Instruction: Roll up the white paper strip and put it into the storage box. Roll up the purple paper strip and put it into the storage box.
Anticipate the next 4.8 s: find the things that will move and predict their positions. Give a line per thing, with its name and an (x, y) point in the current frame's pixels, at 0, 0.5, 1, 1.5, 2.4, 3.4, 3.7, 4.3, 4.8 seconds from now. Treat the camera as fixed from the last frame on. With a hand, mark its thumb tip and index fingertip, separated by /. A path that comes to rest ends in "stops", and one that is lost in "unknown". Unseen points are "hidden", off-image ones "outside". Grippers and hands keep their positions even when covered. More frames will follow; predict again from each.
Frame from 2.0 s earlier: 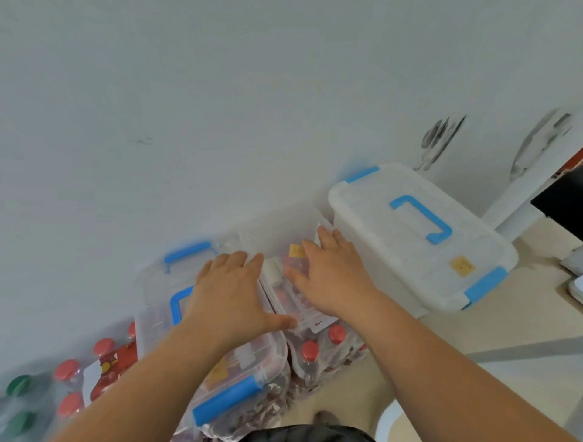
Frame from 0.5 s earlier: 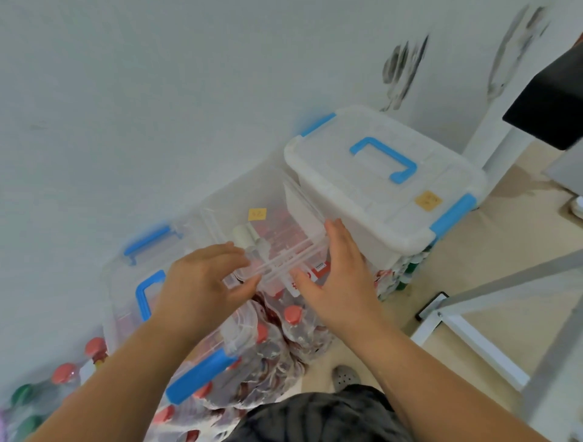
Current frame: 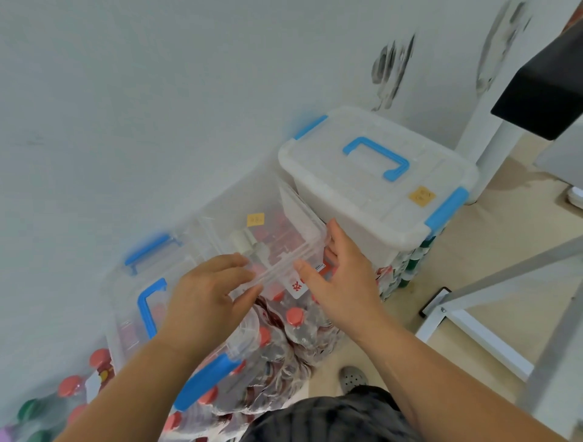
purple paper strip: (5, 435) (5, 435) (5, 435) (5, 435) (5, 435) outside outside outside outside
left hand: (257, 294)/(253, 282) (265, 277)/(267, 262) (273, 265)/(236, 206) (269, 262)/(222, 201) (91, 331)/(81, 320) outside outside outside outside
right hand: (294, 260)/(322, 216) (298, 266)/(313, 223) (265, 240)/(273, 201) (244, 218)/(253, 184) (68, 308)/(77, 285) outside/(7, 419) outside outside outside

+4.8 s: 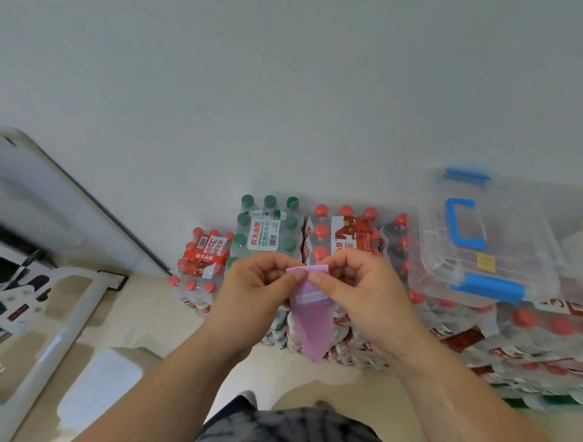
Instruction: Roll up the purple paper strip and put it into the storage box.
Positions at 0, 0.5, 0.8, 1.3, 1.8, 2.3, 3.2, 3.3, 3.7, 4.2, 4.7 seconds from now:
purple paper strip: (312, 310) (289, 316) (284, 331) (299, 323) (308, 321) (305, 310) (300, 306) (297, 303) (306, 303) (308, 293) (308, 299)
left hand: (299, 272)/(306, 273) (288, 278)/(297, 275) (283, 282)/(292, 281) (298, 287)/(302, 285) (303, 281)/(308, 278) (304, 278)/(306, 272) (302, 276)/(303, 271) (303, 274)/(304, 267) (303, 270)/(306, 264) (305, 266)/(308, 260) (304, 269)/(311, 260)
right hand: (312, 274)/(313, 270) (308, 281)/(306, 274) (295, 288)/(298, 286) (307, 289)/(308, 281) (315, 282)/(312, 278) (310, 278)/(310, 273) (305, 277)/(304, 273) (306, 275)/(307, 268) (311, 272)/(315, 257) (313, 268)/(314, 261) (319, 265)/(320, 259)

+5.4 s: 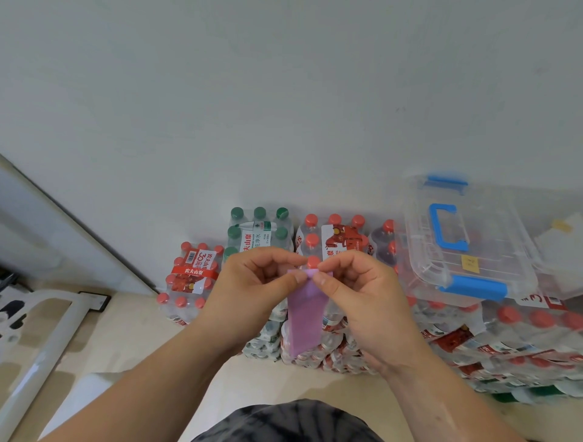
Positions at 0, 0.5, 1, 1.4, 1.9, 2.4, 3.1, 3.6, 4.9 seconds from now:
purple paper strip: (306, 310) (312, 303) (316, 287) (316, 299) (315, 289) (314, 282) (317, 284) (311, 294) (321, 294)
left hand: (306, 274)/(311, 263) (309, 266)/(314, 262) (316, 266)/(322, 256) (309, 267)/(317, 253) (305, 266)/(316, 252) (308, 267)/(318, 254) (309, 267)/(317, 254) (309, 274)/(317, 257) (320, 270)/(323, 260)
right hand: (313, 276)/(316, 270) (318, 270)/(319, 264) (327, 263)/(324, 261) (327, 261)/(326, 258) (329, 261)/(329, 260) (330, 263)/(333, 258) (330, 262)/(335, 264) (333, 267)/(337, 267) (336, 268)/(342, 265)

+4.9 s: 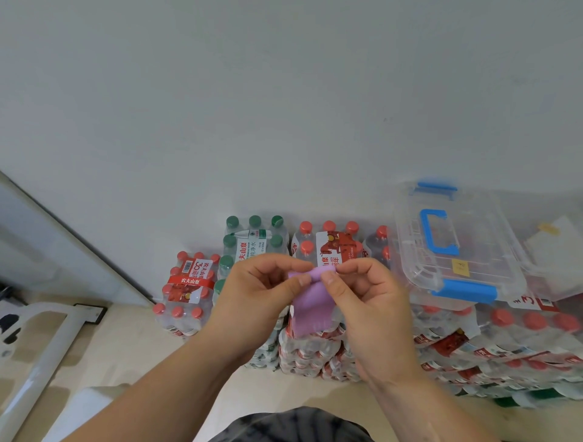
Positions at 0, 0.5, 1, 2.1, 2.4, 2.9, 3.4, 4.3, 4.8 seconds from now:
purple paper strip: (312, 301) (313, 302) (320, 302) (353, 289) (383, 279) (390, 256) (360, 226) (415, 221) (528, 275)
left hand: (311, 277)/(314, 267) (311, 281)/(315, 267) (310, 283)/(313, 265) (346, 287)/(346, 268) (377, 282)/(374, 271) (387, 266)/(395, 235) (355, 231)/(363, 214) (421, 241)/(434, 202) (485, 304)/(471, 285)
right hand: (327, 274)/(333, 271) (329, 274)/(340, 272) (329, 272)/(335, 270) (364, 275)/(372, 275) (404, 275)/(405, 269) (391, 258)/(397, 237) (369, 223)/(372, 212) (417, 216)/(435, 208) (529, 259)/(537, 274)

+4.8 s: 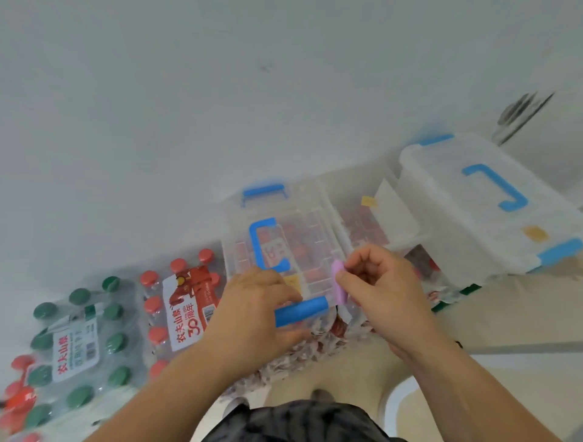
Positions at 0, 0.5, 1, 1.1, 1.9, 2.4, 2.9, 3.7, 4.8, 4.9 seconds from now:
purple paper strip: (339, 282) (309, 300) (296, 271) (298, 268) (162, 275) (153, 291) (198, 267) (300, 321) (286, 294) (287, 295)
clear storage box with blue latches: (282, 257) (239, 271) (221, 285) (221, 284) (244, 291) (236, 295) (211, 295) (209, 287) (202, 283) (202, 283)
clear lid with blue handle: (282, 250) (237, 267) (216, 280) (216, 279) (235, 286) (218, 294) (194, 293) (211, 283) (210, 279) (211, 278)
left hand: (310, 329)/(301, 304) (277, 336)/(274, 320) (284, 331)/(301, 308) (288, 327)/(299, 295) (137, 271)/(147, 257) (125, 300)/(135, 262) (166, 311)/(176, 290) (269, 331)/(264, 308) (270, 320)/(259, 310) (265, 314)/(256, 306)
right hand: (336, 264)/(346, 278) (307, 288)/(318, 293) (299, 266)/(305, 264) (301, 264)/(306, 260) (159, 264)/(166, 273) (149, 283)/(157, 290) (198, 269)/(201, 274) (298, 308)/(308, 318) (288, 282)/(290, 293) (287, 284)/(290, 292)

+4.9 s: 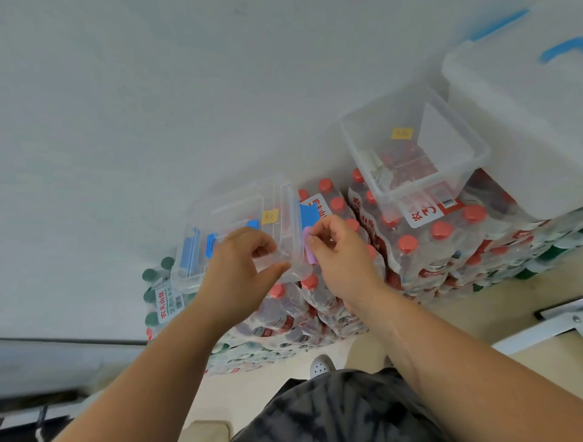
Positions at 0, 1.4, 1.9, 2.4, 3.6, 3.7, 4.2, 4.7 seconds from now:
purple paper strip: (310, 245) hidden (181, 246) (214, 266) (220, 277) (220, 277) hidden hidden
clear storage box with blue latches: (241, 242) (257, 241) (257, 241) (261, 242) (272, 243) (270, 243) (292, 237) (292, 237)
clear lid with blue handle: (237, 235) (134, 295) (169, 286) (168, 288) (168, 288) (168, 288) (168, 288) (176, 288)
left hand: (286, 263)/(275, 256) (147, 301)/(139, 292) (195, 303)/(192, 298) (183, 267)/(183, 257) (179, 259)/(183, 248) (172, 257)/(175, 246) (117, 293)/(111, 282) (119, 305)/(119, 285)
right hand: (310, 235)/(311, 242) (170, 271)/(160, 274) (181, 246)/(184, 248) (214, 269)/(214, 259) (222, 251)/(227, 258) (204, 231)/(210, 238) (123, 290)/(137, 267) (157, 287)/(182, 262)

